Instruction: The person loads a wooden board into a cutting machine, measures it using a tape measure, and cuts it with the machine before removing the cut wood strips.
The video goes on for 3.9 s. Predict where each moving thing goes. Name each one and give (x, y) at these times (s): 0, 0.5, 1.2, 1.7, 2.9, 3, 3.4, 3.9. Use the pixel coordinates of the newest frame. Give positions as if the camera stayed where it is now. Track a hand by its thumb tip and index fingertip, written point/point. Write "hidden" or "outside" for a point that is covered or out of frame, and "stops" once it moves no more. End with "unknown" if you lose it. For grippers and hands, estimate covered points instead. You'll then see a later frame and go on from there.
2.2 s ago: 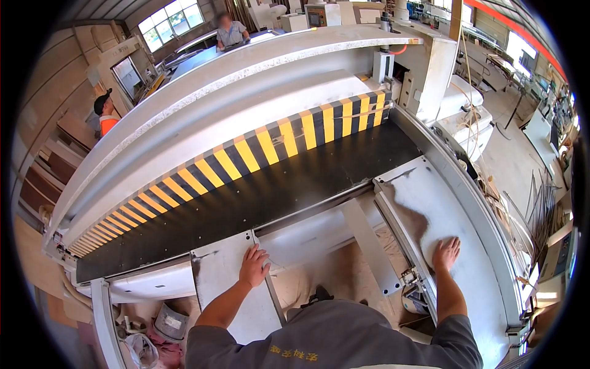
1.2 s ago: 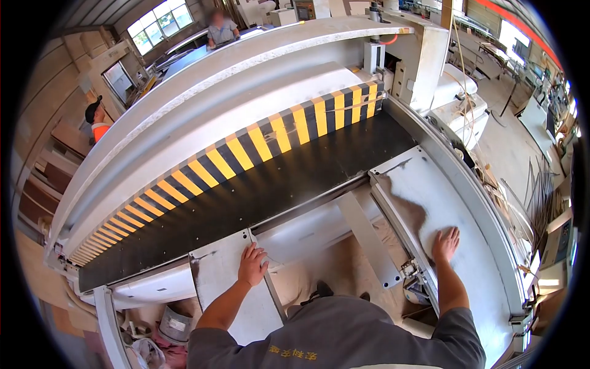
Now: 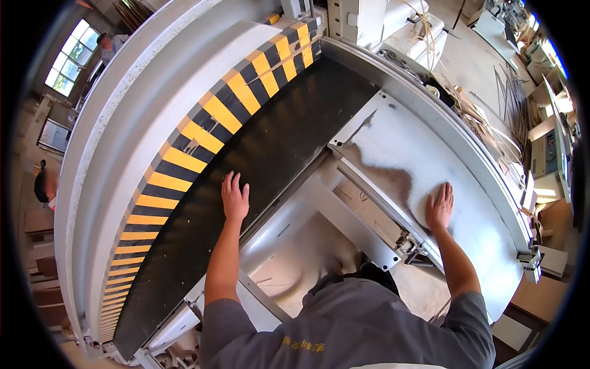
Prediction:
long thin dark wood strip: hidden hidden (229, 155) (366, 255) hidden hidden hidden hidden
left hand: (246, 185)/(238, 175) (256, 161)/(249, 151) (247, 150)/(231, 146) (314, 285)/(308, 279) (466, 285)/(470, 270) (418, 300)/(416, 288) (378, 334)/(375, 326) (416, 341)/(414, 331)

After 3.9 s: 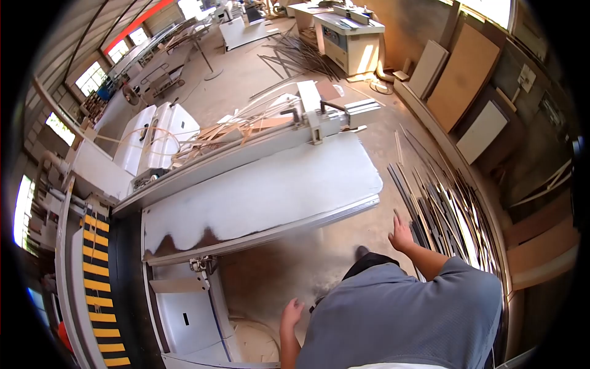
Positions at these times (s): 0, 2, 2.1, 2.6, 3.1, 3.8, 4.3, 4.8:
left hand: (304, 303)/(296, 298) (347, 62)/(345, 66) (338, 58)/(337, 62) (298, 53)/(296, 57) (281, 45)/(280, 49) (275, 38)/(275, 41) (269, 41)/(270, 43) (267, 43)/(267, 45)
right hand: (389, 237)/(396, 220) (393, 67)/(394, 69) (376, 49)/(377, 52) (337, 46)/(340, 49) (316, 36)/(316, 38) (313, 32)/(314, 34) (304, 30)/(306, 32) (302, 29)/(304, 31)

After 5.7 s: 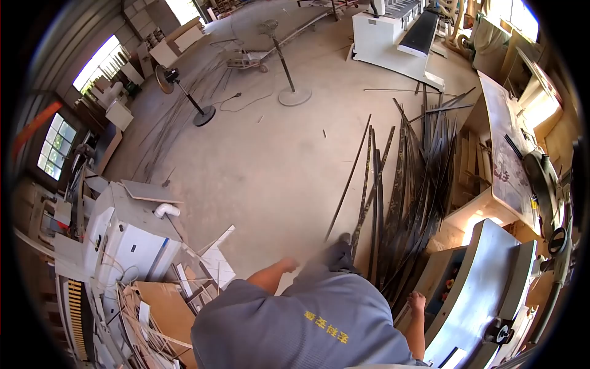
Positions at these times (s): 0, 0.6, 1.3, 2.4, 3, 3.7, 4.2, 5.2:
left hand: (298, 270)/(298, 267) (290, 218)/(290, 221) (238, 166)/(241, 169) (253, 168)/(254, 170) (321, 295)/(320, 291) outside outside unknown
right hand: (413, 292)/(409, 294) (381, 261)/(380, 265) (358, 164)/(358, 166) (334, 124)/(334, 126) (244, 192)/(244, 190) outside outside outside

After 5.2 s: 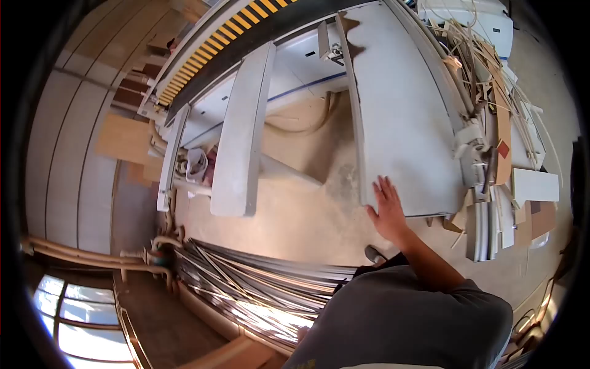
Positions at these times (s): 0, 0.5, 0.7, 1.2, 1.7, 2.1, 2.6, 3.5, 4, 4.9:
left hand: (304, 318)/(304, 318) (225, 203)/(221, 195) (220, 198)/(221, 190) (201, 213)/(202, 206) (192, 195)/(195, 194) (196, 152)/(199, 150) (207, 91)/(207, 86) (217, 73)/(217, 68) (212, 84)/(212, 79) (210, 116)/(212, 115)
right hand: (373, 209)/(379, 187) (360, 177)/(367, 161) (299, 165)/(299, 151) (211, 171)/(214, 160) (215, 140)/(220, 132) (229, 97)/(236, 91) (240, 73)/(246, 68) stops

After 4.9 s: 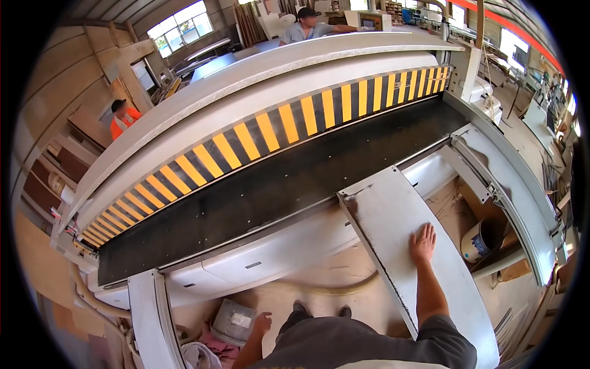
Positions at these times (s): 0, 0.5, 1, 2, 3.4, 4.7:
left hand: (270, 319)/(272, 315) (254, 324)/(256, 325) (263, 315)/(264, 315) (261, 317)/(258, 318) stops

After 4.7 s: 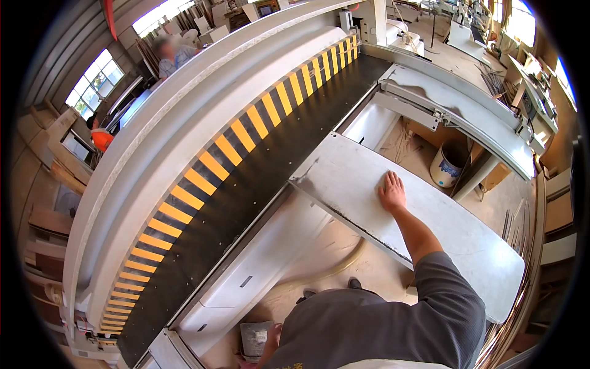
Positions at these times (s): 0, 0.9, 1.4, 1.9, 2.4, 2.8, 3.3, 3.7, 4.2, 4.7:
left hand: (285, 324)/(285, 325) (284, 324)/(285, 325) (285, 323)/(286, 324) (288, 324)/(289, 324) (295, 329)/(295, 329) (301, 331)/(300, 331) (298, 319)/(297, 318) (289, 307)/(290, 305) (278, 302)/(278, 302) (240, 252)/(241, 248)

